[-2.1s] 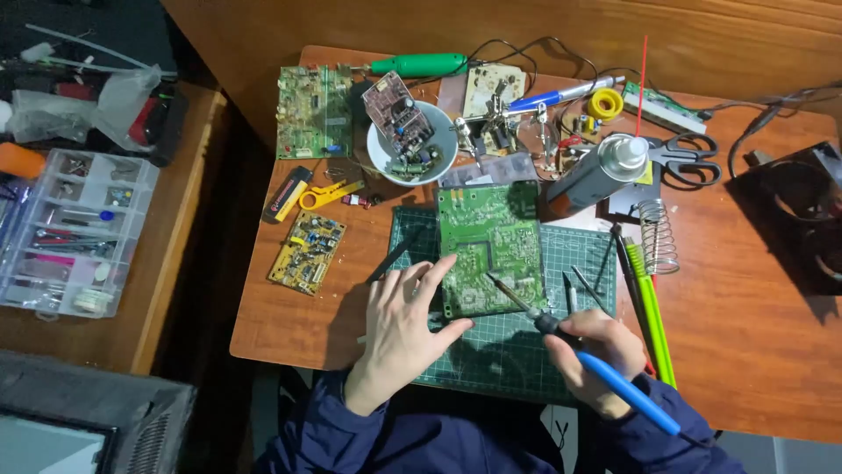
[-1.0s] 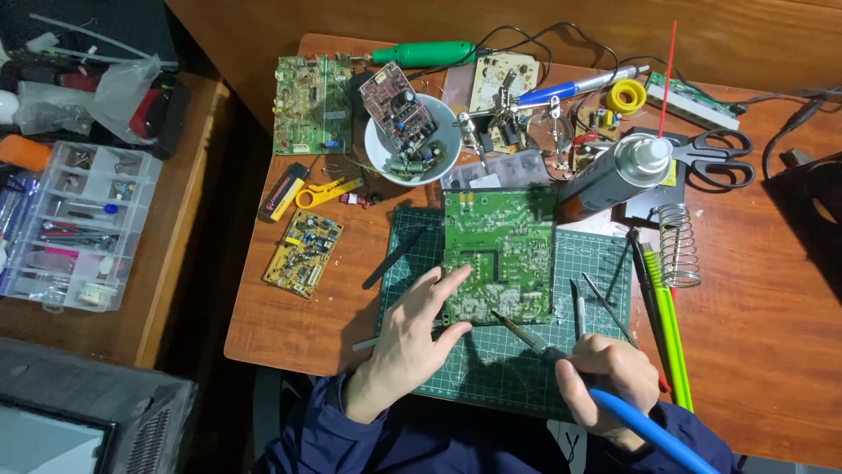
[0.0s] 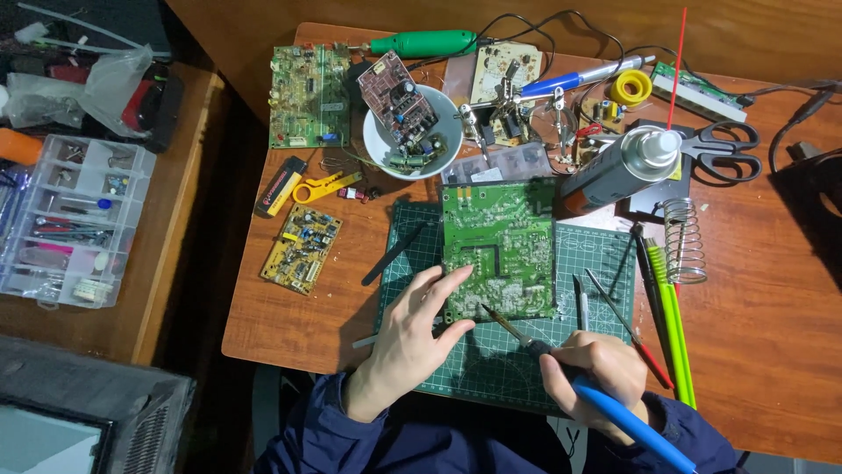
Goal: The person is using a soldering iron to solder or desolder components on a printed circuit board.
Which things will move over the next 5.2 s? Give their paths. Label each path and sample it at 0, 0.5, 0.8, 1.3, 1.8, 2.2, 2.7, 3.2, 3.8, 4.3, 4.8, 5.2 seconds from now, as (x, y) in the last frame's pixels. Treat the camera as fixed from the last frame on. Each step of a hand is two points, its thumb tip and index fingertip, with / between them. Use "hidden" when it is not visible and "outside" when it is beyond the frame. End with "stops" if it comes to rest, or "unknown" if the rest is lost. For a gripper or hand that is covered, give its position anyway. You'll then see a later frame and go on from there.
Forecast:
right hand: (543, 355)/(556, 366) (543, 353)/(556, 367) (547, 353)/(560, 368) (549, 353)/(563, 370) (551, 353)/(563, 369) (546, 352)/(559, 366) (552, 352)/(566, 371) (552, 353)/(566, 370) (555, 350)/(567, 365) (557, 351)/(567, 368) (556, 352)/(565, 369) (560, 358)/(575, 368)

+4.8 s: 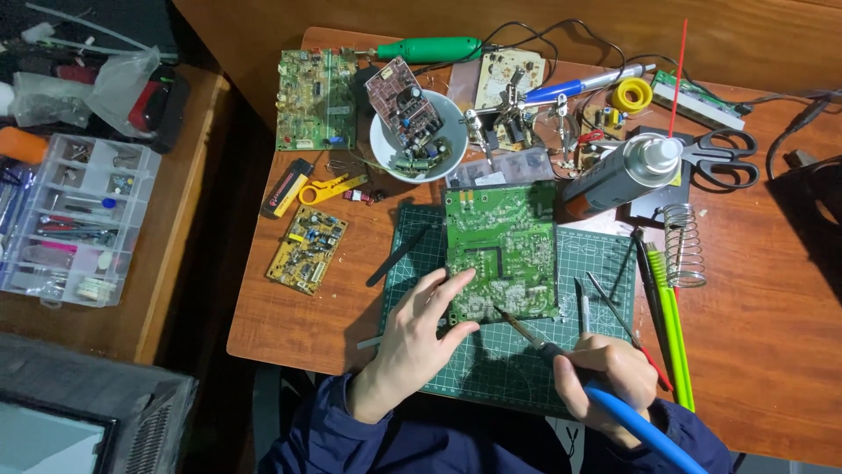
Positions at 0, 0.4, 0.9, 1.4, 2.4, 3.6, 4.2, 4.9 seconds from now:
blue-handled soldering iron: (596, 394) (602, 393) (599, 372) (599, 407) (591, 408) stops
left hand: (475, 327)/(468, 274) (476, 324)/(465, 273) (438, 309)/(451, 293) (436, 359)/(426, 365) (478, 342)/(433, 369) stops
right hand: (559, 353)/(567, 370) (562, 359)/(577, 368) (555, 360)/(584, 350) (562, 372)/(574, 386) (550, 369)/(562, 384) stops

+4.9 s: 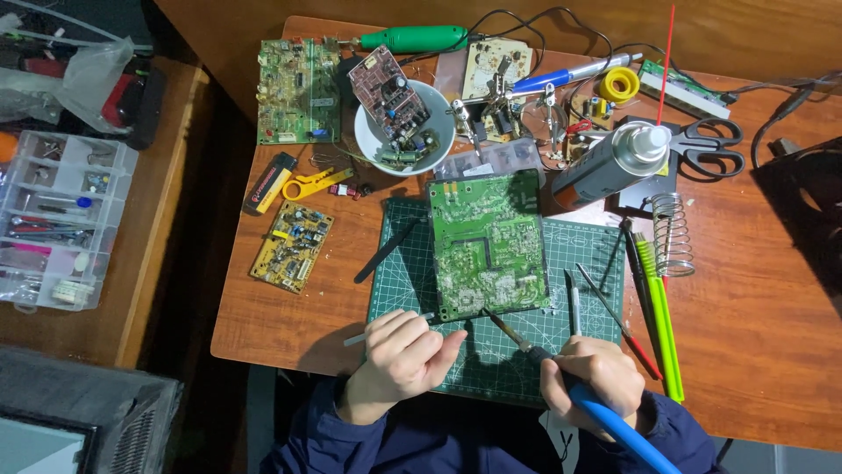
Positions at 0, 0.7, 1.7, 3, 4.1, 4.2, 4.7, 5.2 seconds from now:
left hand: (465, 333)/(423, 360) (464, 333)/(423, 362) (464, 334)/(421, 363) (459, 319)/(445, 308) stops

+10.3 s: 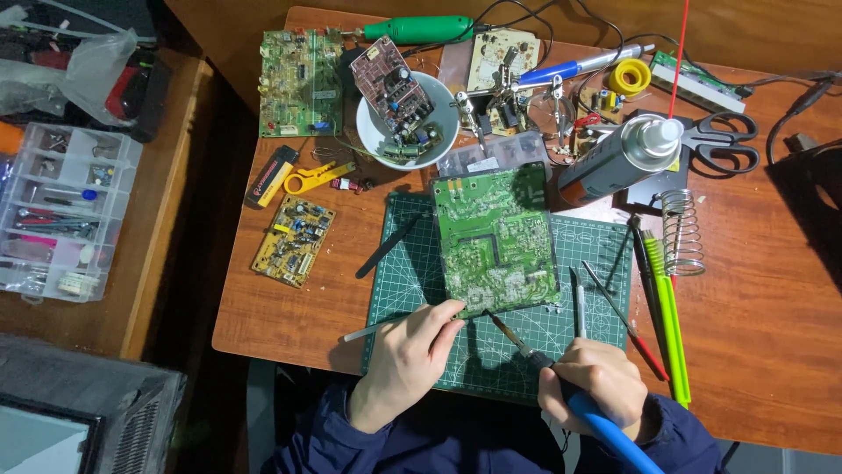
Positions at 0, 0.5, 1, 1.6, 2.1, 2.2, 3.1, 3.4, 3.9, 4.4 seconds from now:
right hand: (542, 366)/(556, 379) (540, 366)/(554, 379) (543, 369)/(554, 383) (551, 367)/(567, 382) (552, 363)/(566, 380) (551, 363)/(564, 380) (556, 360)/(570, 377) (556, 363)/(568, 380) (553, 362)/(567, 377) (558, 364)/(576, 380)

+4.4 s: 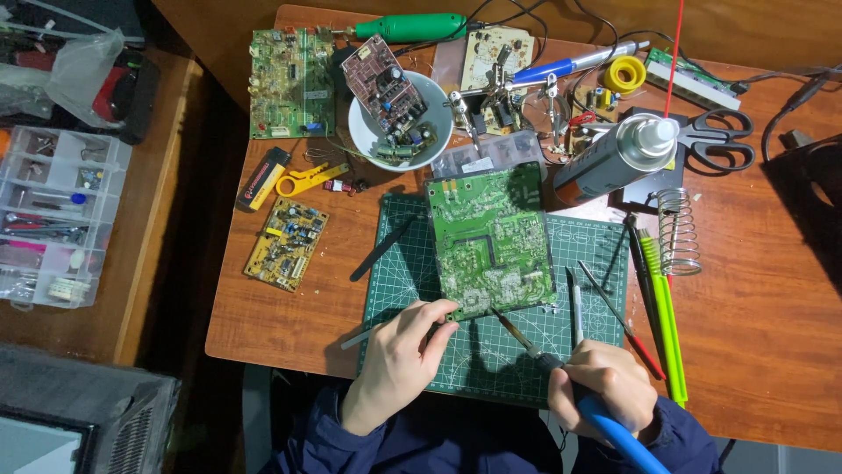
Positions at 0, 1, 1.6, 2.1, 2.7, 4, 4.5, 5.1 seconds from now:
blue-handled soldering iron: (585, 403) (602, 411) (580, 405) stops
right hand: (554, 366)/(572, 383) (569, 377)/(580, 399) (548, 372)/(558, 382) stops

